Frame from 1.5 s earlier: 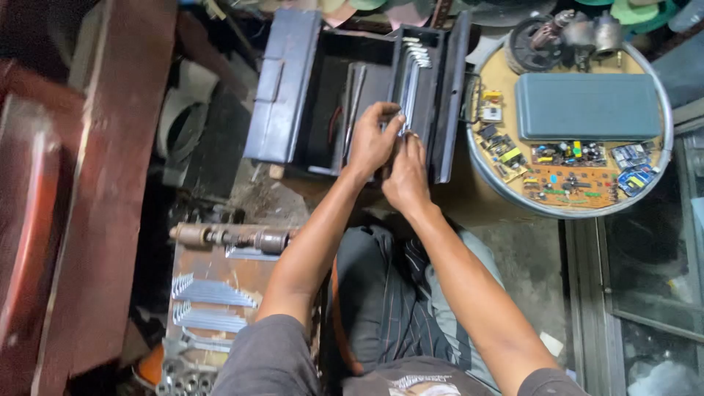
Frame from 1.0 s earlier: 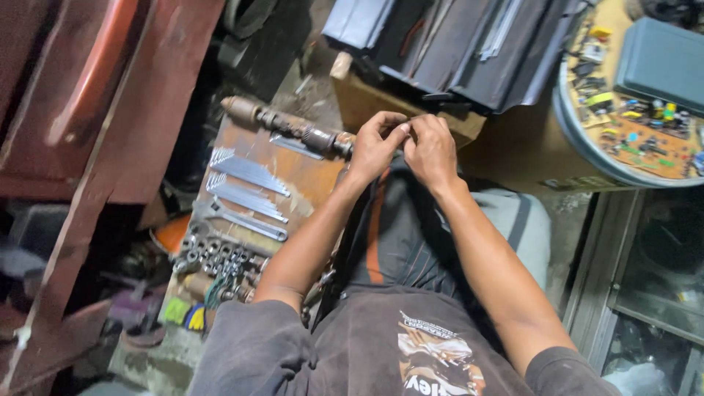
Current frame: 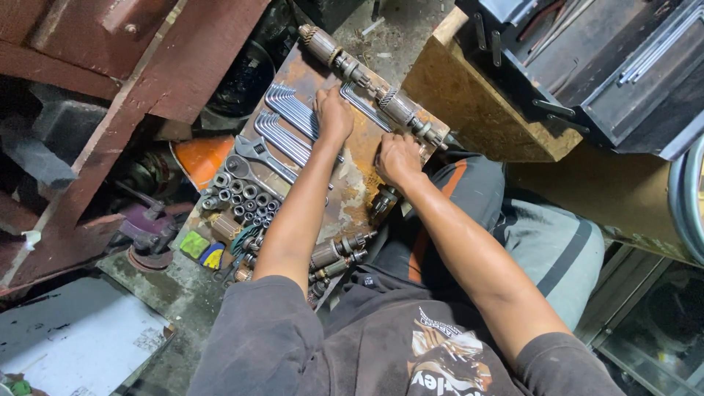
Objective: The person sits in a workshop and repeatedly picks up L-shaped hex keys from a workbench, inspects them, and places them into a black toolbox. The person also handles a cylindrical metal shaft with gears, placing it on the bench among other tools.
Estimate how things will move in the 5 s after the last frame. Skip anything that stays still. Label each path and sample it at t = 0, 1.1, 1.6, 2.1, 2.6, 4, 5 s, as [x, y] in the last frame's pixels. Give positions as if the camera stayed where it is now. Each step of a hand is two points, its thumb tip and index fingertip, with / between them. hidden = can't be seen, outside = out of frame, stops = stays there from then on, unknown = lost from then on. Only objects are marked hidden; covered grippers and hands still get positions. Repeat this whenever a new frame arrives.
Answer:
silver L-shaped hex key: [364, 110] [364, 110] [364, 110] [367, 111] [365, 112] [609, 200] [644, 262]
left hand: [347, 103]/[342, 88] [346, 101]/[346, 91] [348, 102]/[348, 92] [347, 95]/[344, 89] [344, 97]/[344, 89] [532, 177]/[528, 168] [583, 231]/[586, 218]
right hand: [383, 151]/[389, 143] [374, 153]/[386, 139] [373, 152]/[385, 137] [375, 149]/[387, 135] [377, 150]/[386, 133] [635, 200]/[642, 192] [649, 265]/[653, 261]

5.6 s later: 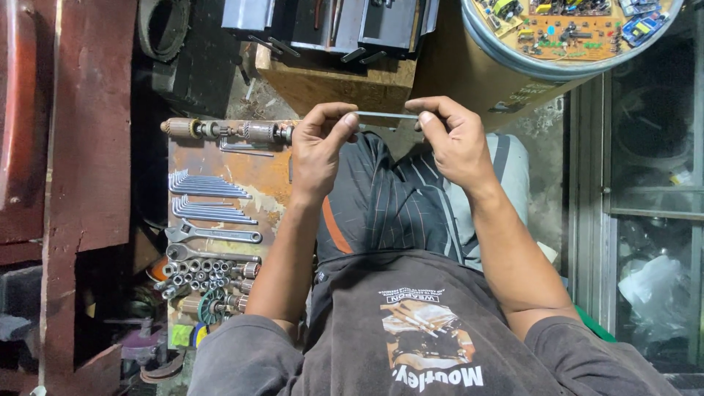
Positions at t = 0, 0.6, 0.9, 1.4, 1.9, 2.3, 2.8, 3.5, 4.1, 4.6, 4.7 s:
silver L-shaped hex key: [384, 114] [359, 110] [381, 78] [370, 102] [388, 83] [431, 87] [424, 101] [407, 98] [422, 105] [413, 92] [407, 89]
left hand: [357, 119]/[355, 107] [325, 85]/[324, 76] [388, 110]/[386, 97] [357, 80]/[358, 71] [394, 127]/[395, 115] [403, 141]/[405, 134] [383, 127]/[390, 133] [359, 116]/[370, 130] [385, 133]/[388, 158] [384, 140]/[379, 157] [381, 142]/[376, 157]
right hand: [423, 119]/[409, 111] [399, 147]/[390, 138] [397, 134]/[389, 134] [393, 147]/[387, 142] [406, 118]/[405, 121] [425, 89]/[428, 92] [466, 69]/[459, 78] [461, 78]/[446, 73] [462, 63]/[461, 62] [413, 102]/[410, 95] [395, 125]/[393, 116]

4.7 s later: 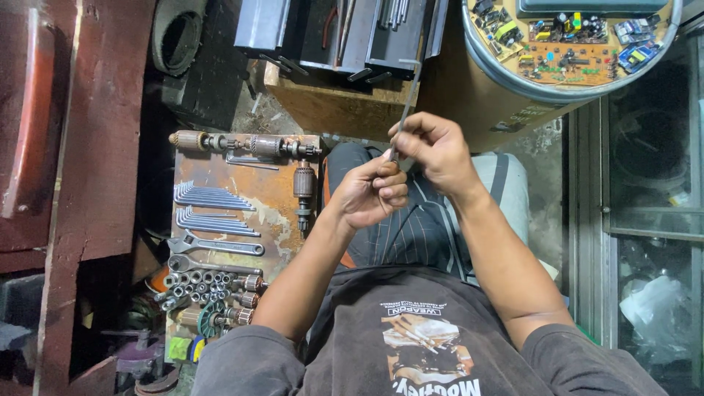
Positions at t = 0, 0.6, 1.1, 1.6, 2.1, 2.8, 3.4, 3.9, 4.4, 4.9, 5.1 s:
silver L-shaped hex key: [408, 105] [371, 122] [372, 113] [398, 55] [404, 34] hidden hidden hidden hidden hidden hidden
left hand: [383, 154]/[378, 169] [373, 117]/[367, 102] [359, 91]/[347, 75] [395, 18]/[395, 19] [414, 4]/[417, 6] [425, 3]/[428, 4] outside outside outside outside outside
right hand: [396, 138]/[395, 130] [381, 156]/[380, 148] [396, 150]/[394, 145] [402, 82]/[404, 74] [405, 64]/[400, 64] [403, 69]/[405, 75] [404, 67]/[412, 65] [402, 66]/[422, 48] [400, 57]/[420, 31] [393, 39]/[400, 25] [406, 26]/[416, 31]

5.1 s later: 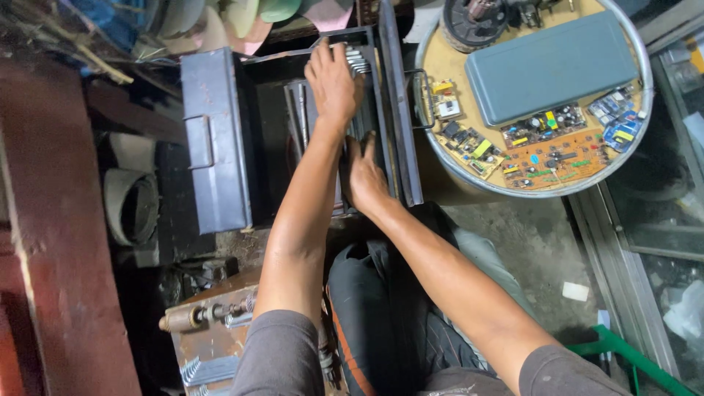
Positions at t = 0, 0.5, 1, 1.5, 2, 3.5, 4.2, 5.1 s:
silver L-shaped hex key: [234, 337] [234, 337] [234, 337] [234, 337] [226, 339] outside outside outside
left hand: [356, 78]/[340, 50] [314, 193]/[313, 183] [254, 327]/[249, 319] [224, 324]/[212, 318] [220, 319]/[217, 321] [202, 377]/[192, 372] outside/[307, 387] outside/[389, 389]
right hand: [356, 144]/[366, 133] [334, 216]/[321, 200] [277, 321]/[265, 312] [281, 314]/[282, 308] [270, 317]/[269, 312] [242, 347]/[238, 330] outside outside

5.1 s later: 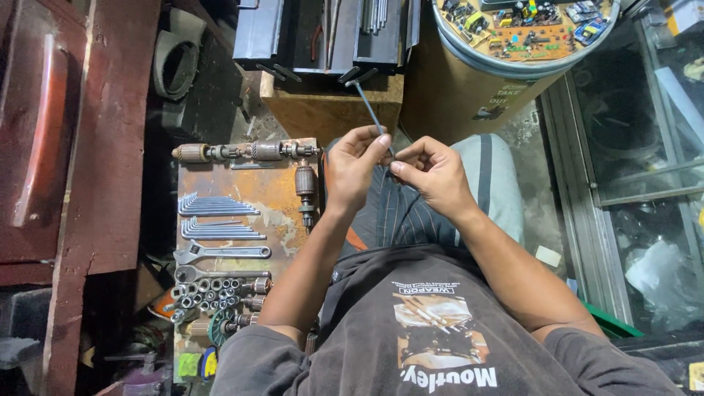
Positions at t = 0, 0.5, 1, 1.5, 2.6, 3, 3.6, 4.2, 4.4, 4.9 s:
silver L-shaped hex key: [373, 116] [410, 140] [382, 142] [374, 137] [396, 130] [387, 128] [370, 132] [359, 104] [387, 104] [362, 83]
left hand: [386, 139]/[382, 129] [405, 171]/[404, 160] [364, 154]/[364, 151] [348, 133]/[355, 137] [355, 141]/[366, 152] [343, 140]/[360, 150] [332, 133]/[341, 139] [375, 132]/[378, 121] [376, 135]/[381, 125] [331, 71]/[342, 74]
right hand: [394, 168]/[398, 154] [408, 130]/[414, 132] [418, 118]/[416, 126] [414, 120]/[412, 138] [412, 115]/[405, 118] [431, 103]/[418, 109] [417, 118]/[402, 124] [385, 156]/[386, 144] [392, 119]/[408, 89] [387, 90]/[384, 85]

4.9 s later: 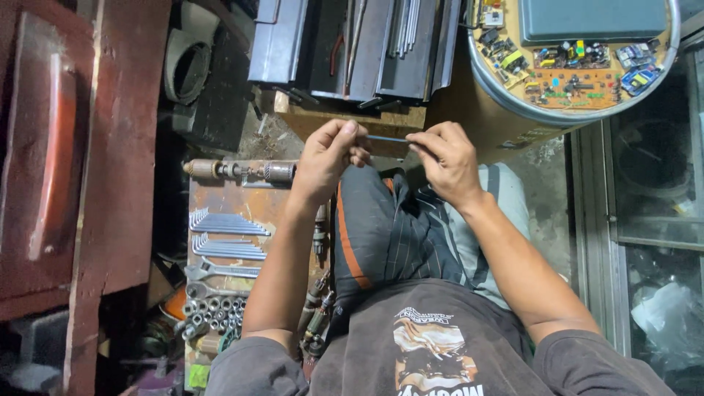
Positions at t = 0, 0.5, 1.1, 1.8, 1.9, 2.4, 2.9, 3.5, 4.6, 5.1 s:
silver L-shaped hex key: [385, 139] [399, 70] [412, 55] hidden hidden hidden hidden hidden hidden hidden
left hand: [353, 127]/[364, 127] [399, 40]/[399, 35] [429, 26]/[427, 24] [425, 20]/[424, 26] [421, 21]/[426, 9] [413, 17]/outside [419, 18]/outside [420, 20]/outside [241, 186]/[241, 181] [242, 190]/[236, 180]
right hand: [412, 145]/[409, 139] [406, 108]/[402, 98] [405, 90]/[407, 88] [404, 106]/[417, 84] [405, 106]/[413, 86] [399, 93]/[410, 76] [408, 84]/[412, 83] [407, 71]/[412, 70] [272, 196]/[271, 186] [285, 212]/[290, 194]

